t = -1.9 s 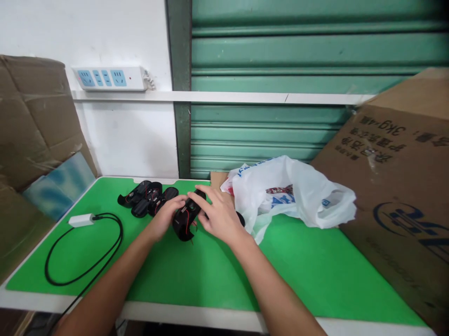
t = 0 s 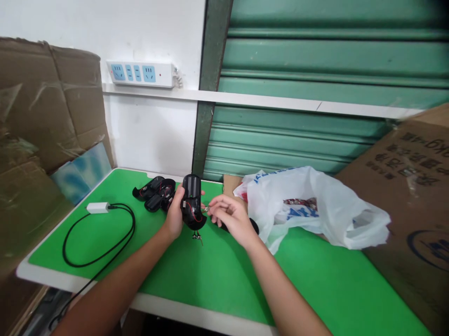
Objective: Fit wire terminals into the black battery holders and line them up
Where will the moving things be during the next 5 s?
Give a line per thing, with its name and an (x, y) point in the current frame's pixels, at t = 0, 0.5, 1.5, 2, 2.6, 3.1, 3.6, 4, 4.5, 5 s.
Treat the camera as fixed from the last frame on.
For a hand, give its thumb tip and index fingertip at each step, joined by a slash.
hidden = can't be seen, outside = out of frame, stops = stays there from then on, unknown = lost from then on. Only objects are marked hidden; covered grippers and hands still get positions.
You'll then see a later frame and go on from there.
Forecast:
black battery holder with red wire: (192, 201) (202, 209) (201, 207) (203, 210) stops
left hand: (187, 184)/(195, 181) (200, 192)/(203, 187) (198, 191)/(204, 189) (199, 193)/(205, 191) (203, 195)/(207, 191) (203, 196)/(208, 191) (203, 197)/(208, 192) (203, 196)/(208, 192) (202, 197)/(208, 192) (199, 197)/(207, 193)
right hand: (209, 209)/(210, 207) (214, 203)/(215, 199) (209, 206)/(206, 202) (208, 208)/(199, 209) (210, 210)/(207, 197) stops

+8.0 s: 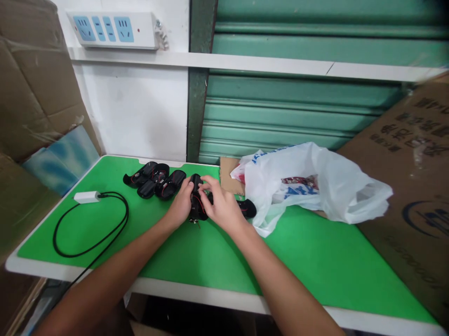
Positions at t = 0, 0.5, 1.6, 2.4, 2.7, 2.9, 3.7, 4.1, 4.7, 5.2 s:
black battery holder with red wire: (196, 197) (195, 196) (196, 192) (198, 196) (200, 190) (200, 189) (204, 190) stops
left hand: (192, 181)/(199, 177) (191, 181)/(196, 176) (191, 177)/(196, 170) (195, 181)/(198, 173) (193, 174)/(199, 168) (194, 174)/(201, 169) (206, 188)/(206, 176) (204, 188)/(204, 175) stops
right hand: (203, 192)/(197, 178) (202, 193)/(192, 184) (200, 190)/(197, 190) (202, 194)/(198, 198) (210, 183)/(212, 169) (205, 184)/(204, 180) (205, 188)/(209, 171) stops

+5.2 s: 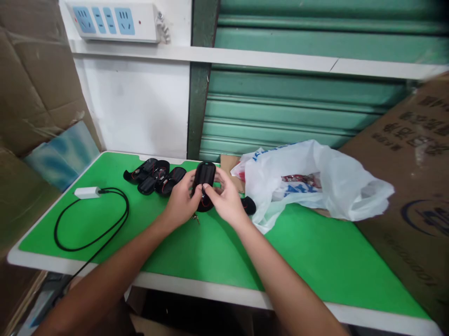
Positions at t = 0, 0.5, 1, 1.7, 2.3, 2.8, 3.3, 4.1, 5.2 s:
black battery holder with red wire: (204, 186) (206, 183) (198, 177) (172, 169) (170, 169) (178, 171) (195, 182) (202, 187) (198, 188)
left hand: (203, 187)/(203, 171) (204, 187)/(204, 167) (197, 180)/(196, 162) (169, 166)/(176, 163) (163, 165)/(174, 164) (171, 165)/(186, 164) (190, 174)/(204, 177) (197, 176)/(211, 180) (202, 186)/(203, 177)
right hand: (203, 184)/(207, 167) (205, 181)/(210, 172) (216, 174)/(215, 169) (194, 198)/(194, 198) (200, 196)/(195, 198) (217, 180)/(208, 183) (217, 177)/(223, 170) (212, 184)/(208, 186) (206, 187)/(199, 187)

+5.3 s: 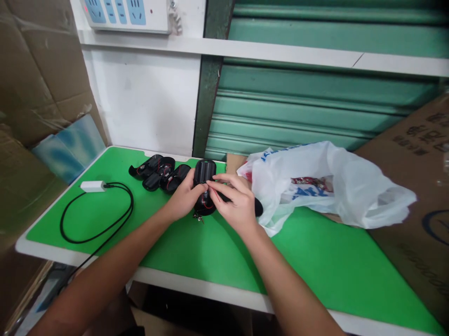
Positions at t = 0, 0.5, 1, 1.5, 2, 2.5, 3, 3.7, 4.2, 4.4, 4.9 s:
left hand: (210, 186)/(209, 175) (210, 187)/(206, 171) (210, 186)/(205, 166) (208, 183)/(200, 158) (205, 183)/(199, 157) (205, 184)/(200, 159) (204, 185)/(200, 160) (205, 184)/(199, 158) (199, 168)/(204, 155) (199, 169)/(204, 157) (202, 173)/(208, 162)
right hand: (213, 186)/(204, 185) (214, 184)/(215, 167) (210, 184)/(208, 173) (209, 183)/(207, 172) (209, 183)/(207, 172) (209, 184)/(207, 172) (209, 184)/(206, 172) (208, 183)/(205, 171) (214, 181)/(219, 168) (213, 183)/(213, 178) (214, 185)/(209, 185)

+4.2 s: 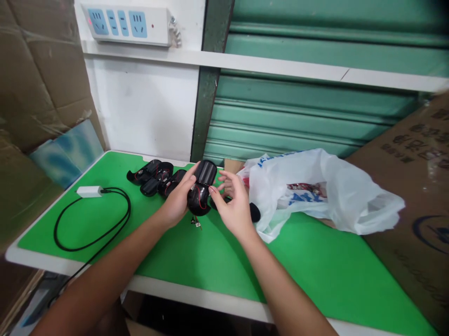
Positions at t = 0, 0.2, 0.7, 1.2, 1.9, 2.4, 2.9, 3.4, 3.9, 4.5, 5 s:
left hand: (197, 174)/(203, 161) (197, 175)/(202, 163) (201, 179)/(206, 167) (199, 179)/(208, 171) (200, 180)/(209, 177) (199, 181)/(208, 176) (199, 181)/(208, 176) (201, 179)/(208, 175) (200, 182)/(208, 177) (203, 193)/(204, 183) (208, 193)/(205, 185)
right hand: (212, 187)/(217, 174) (212, 189)/(211, 183) (212, 190)/(207, 191) (211, 191)/(205, 192) (212, 189)/(209, 190) (211, 191)/(207, 193) (210, 192)/(204, 194) (212, 188)/(208, 190) (210, 192)/(204, 194) stops

